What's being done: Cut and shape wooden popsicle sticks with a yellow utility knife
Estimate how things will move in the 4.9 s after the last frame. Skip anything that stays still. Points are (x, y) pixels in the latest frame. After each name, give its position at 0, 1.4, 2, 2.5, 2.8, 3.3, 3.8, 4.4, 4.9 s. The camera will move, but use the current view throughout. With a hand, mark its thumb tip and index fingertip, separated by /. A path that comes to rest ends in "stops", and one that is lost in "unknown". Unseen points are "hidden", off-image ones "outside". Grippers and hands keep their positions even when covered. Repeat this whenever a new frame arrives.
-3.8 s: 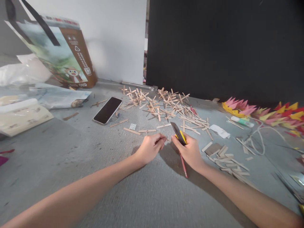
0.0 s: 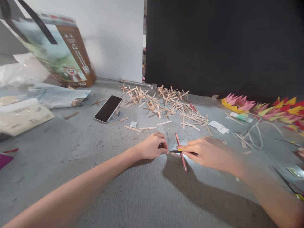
yellow and black utility knife: (180, 151) (179, 152) (181, 153) (186, 155) (188, 158) (190, 161) (180, 125) (172, 126) (177, 122)
wooden popsicle stick: (172, 153) (170, 153) (170, 155) (170, 156) (170, 156) (169, 153) (166, 126) (162, 125) (154, 116)
left hand: (168, 151)/(167, 152) (163, 149)/(161, 150) (165, 151)/(165, 151) (163, 150)/(163, 151) (164, 151)/(163, 152) (162, 151)/(161, 154) (165, 132)/(165, 133) (167, 132)/(163, 131) (159, 121)/(155, 121)
right hand: (188, 151)/(178, 153) (190, 155)/(189, 160) (183, 154)/(193, 166) (179, 153)/(189, 164) (179, 154)/(188, 165) (182, 153)/(187, 165) (168, 129)/(173, 129) (165, 127)/(167, 132) (173, 123)/(171, 120)

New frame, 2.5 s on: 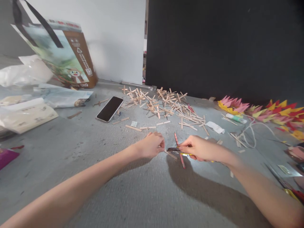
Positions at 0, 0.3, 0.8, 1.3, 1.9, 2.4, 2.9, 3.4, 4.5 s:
yellow and black utility knife: (183, 152) (185, 154) (187, 157) (178, 124) (171, 125) (175, 122) (165, 127) stops
wooden popsicle stick: (169, 154) (169, 154) (168, 151) (165, 125) (161, 124) (154, 116) (155, 117) (157, 118) (160, 122)
left hand: (163, 148)/(162, 149) (163, 148)/(162, 150) (161, 149)/(160, 152) (164, 131)/(164, 132) (166, 131)/(162, 130) (158, 120)/(154, 121) (160, 124)/(157, 123) (160, 125)/(159, 122) (159, 129)/(162, 125)
right hand: (177, 150)/(186, 160) (177, 150)/(185, 161) (179, 149)/(184, 162) (167, 127)/(171, 128) (165, 126)/(166, 131) (171, 122)/(170, 120) (166, 130)/(160, 123) (167, 129)/(161, 124) (168, 132)/(163, 133)

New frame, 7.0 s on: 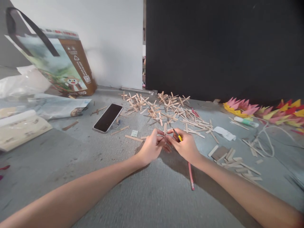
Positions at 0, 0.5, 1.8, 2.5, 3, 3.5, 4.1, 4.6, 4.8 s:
yellow and black utility knife: (179, 137) (180, 133) (171, 141) (178, 158) (175, 151) (180, 136) (178, 138) (179, 136) (175, 140)
wooden popsicle stick: (165, 130) (165, 130) (163, 129) (161, 128) (158, 128) (167, 131) (164, 129) (157, 128) (158, 129)
left hand: (168, 138)/(163, 137) (169, 137)/(163, 137) (165, 137)/(164, 132) (165, 137)/(164, 132) (164, 134)/(160, 131) (169, 139)/(164, 136) (168, 136)/(167, 139) (163, 132)/(159, 130) (165, 135)/(161, 128)
right hand: (168, 136)/(169, 135) (169, 133)/(170, 138) (170, 142)/(167, 147) (167, 139)/(161, 141) (171, 141)/(164, 139) (173, 134)/(169, 127) (166, 140)/(176, 146) (173, 136)/(169, 135) (172, 139)/(167, 140)

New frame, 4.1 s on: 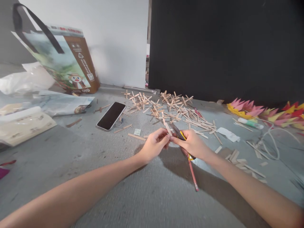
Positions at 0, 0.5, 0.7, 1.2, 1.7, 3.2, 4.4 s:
yellow and black utility knife: (181, 137) (183, 135) (179, 139) (180, 140) (172, 139) (168, 139) (177, 146)
wooden popsicle stick: (168, 129) (160, 127) (162, 128) (163, 128) (163, 129) (164, 130) (167, 131)
left hand: (172, 135)/(171, 138) (167, 131)/(163, 129) (169, 134)/(164, 128) (170, 136)/(167, 129) (169, 136)/(167, 130) (169, 137)/(168, 129) (170, 144)/(169, 131)
right hand: (170, 139)/(180, 145) (177, 136)/(173, 134) (176, 139)/(171, 139) (175, 140)/(170, 141) (174, 141)/(170, 144) (177, 151)/(165, 136) (175, 143)/(168, 140)

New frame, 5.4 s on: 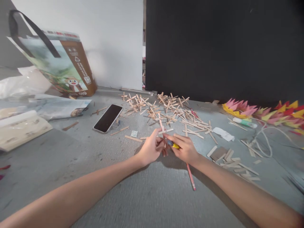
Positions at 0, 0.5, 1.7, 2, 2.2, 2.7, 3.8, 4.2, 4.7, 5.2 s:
yellow and black utility knife: (174, 145) (175, 142) (175, 144) (174, 139) (179, 135) (176, 133) (169, 136) (168, 138) (168, 142) (167, 140)
wooden popsicle stick: (163, 132) (166, 134) (161, 139) (154, 125) (154, 125) (150, 122) (152, 121) stops
red pencil: (190, 172) (190, 172) (190, 172) (190, 172) (190, 172) (194, 185) (186, 181) stops
left hand: (167, 143)/(166, 133) (169, 143)/(168, 134) (166, 137)/(164, 142) (158, 128)/(158, 129) (159, 129)/(159, 127) (154, 126)/(154, 125) (154, 128)/(155, 123) (154, 129)/(156, 124) (153, 130)/(155, 126) (155, 127)/(151, 128)
right hand: (173, 143)/(163, 135) (173, 141)/(166, 130) (167, 144)/(168, 143) (172, 142)/(172, 136) (177, 139)/(174, 132) (173, 138)/(175, 127) (171, 142)/(165, 130) (171, 144)/(164, 130) stops

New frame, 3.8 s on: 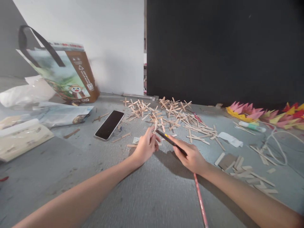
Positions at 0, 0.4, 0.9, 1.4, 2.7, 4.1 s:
yellow and black utility knife: (173, 142) (173, 145) (173, 149) (172, 148) (179, 144) (176, 146)
left hand: (157, 135)/(158, 129) (157, 135)/(159, 130) (157, 137)/(158, 133) (158, 134)/(154, 134) stops

